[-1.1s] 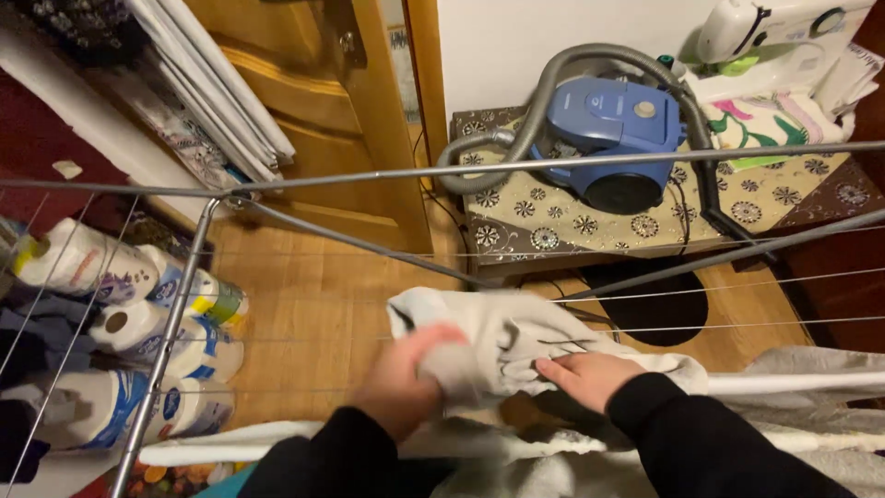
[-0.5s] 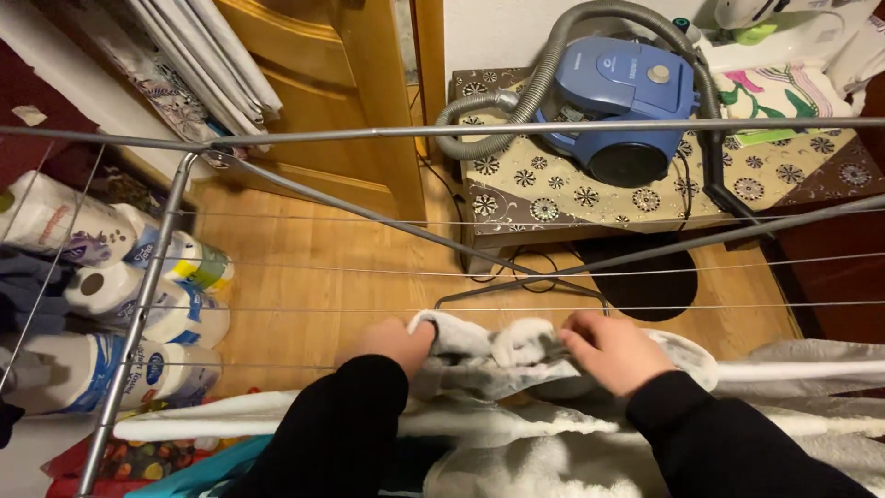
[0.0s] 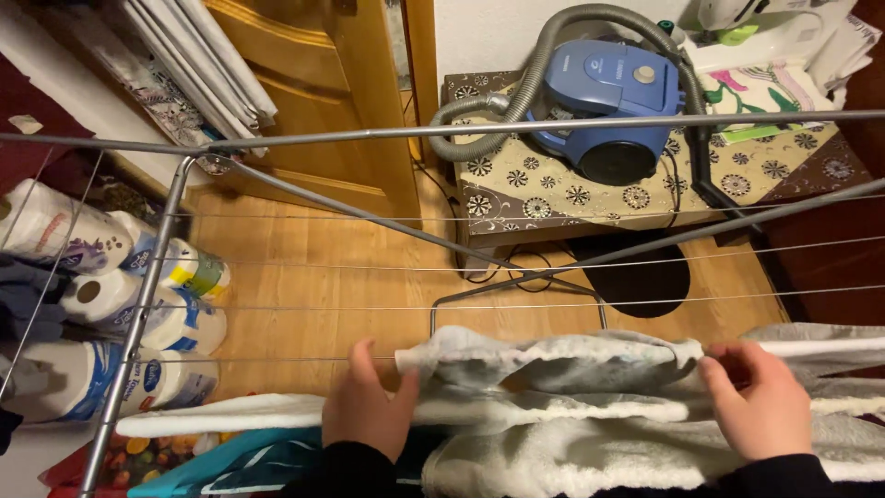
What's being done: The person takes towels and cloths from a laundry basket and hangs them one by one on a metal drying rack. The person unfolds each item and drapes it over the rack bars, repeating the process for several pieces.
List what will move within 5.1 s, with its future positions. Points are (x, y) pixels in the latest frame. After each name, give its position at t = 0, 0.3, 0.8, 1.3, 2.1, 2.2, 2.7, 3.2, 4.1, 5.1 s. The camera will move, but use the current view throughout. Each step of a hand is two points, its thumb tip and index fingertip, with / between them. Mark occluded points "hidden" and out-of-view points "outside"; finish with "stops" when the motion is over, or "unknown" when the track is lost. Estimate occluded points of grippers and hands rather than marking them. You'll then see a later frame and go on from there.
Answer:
pale patterned towel: (553, 361) (556, 359) (574, 372) (571, 363) (591, 356) (594, 358) (600, 369) (605, 381) (609, 415) hidden
left hand: (413, 373)/(371, 343) (446, 359)/(389, 312) (382, 356)/(397, 347) (340, 333)/(361, 316) (373, 338)/(382, 326) (377, 331)/(380, 323) (364, 346)/(379, 354) (400, 377)/(406, 372) outside outside
right hand: (707, 364)/(710, 357) (669, 351)/(703, 347) (749, 337)/(759, 332) (777, 330)/(773, 315) (783, 335)/(785, 322) (790, 331)/(790, 321) (789, 334)/(779, 327) (812, 345)/(818, 327) outside outside

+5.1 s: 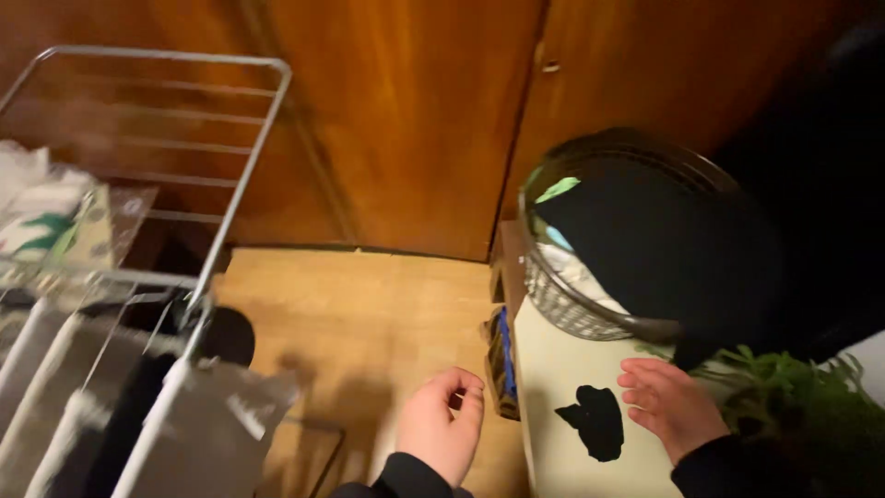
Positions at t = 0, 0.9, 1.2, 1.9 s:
large black cloth: (657, 252) (655, 246) (657, 250) (669, 197)
left hand: (473, 392)/(481, 394) (607, 328)/(597, 333) (617, 312)/(619, 311) (636, 281)/(666, 267)
right hand: (642, 372)/(624, 365) (705, 398)/(684, 378) (690, 430)/(707, 409) (675, 278)/(683, 270)

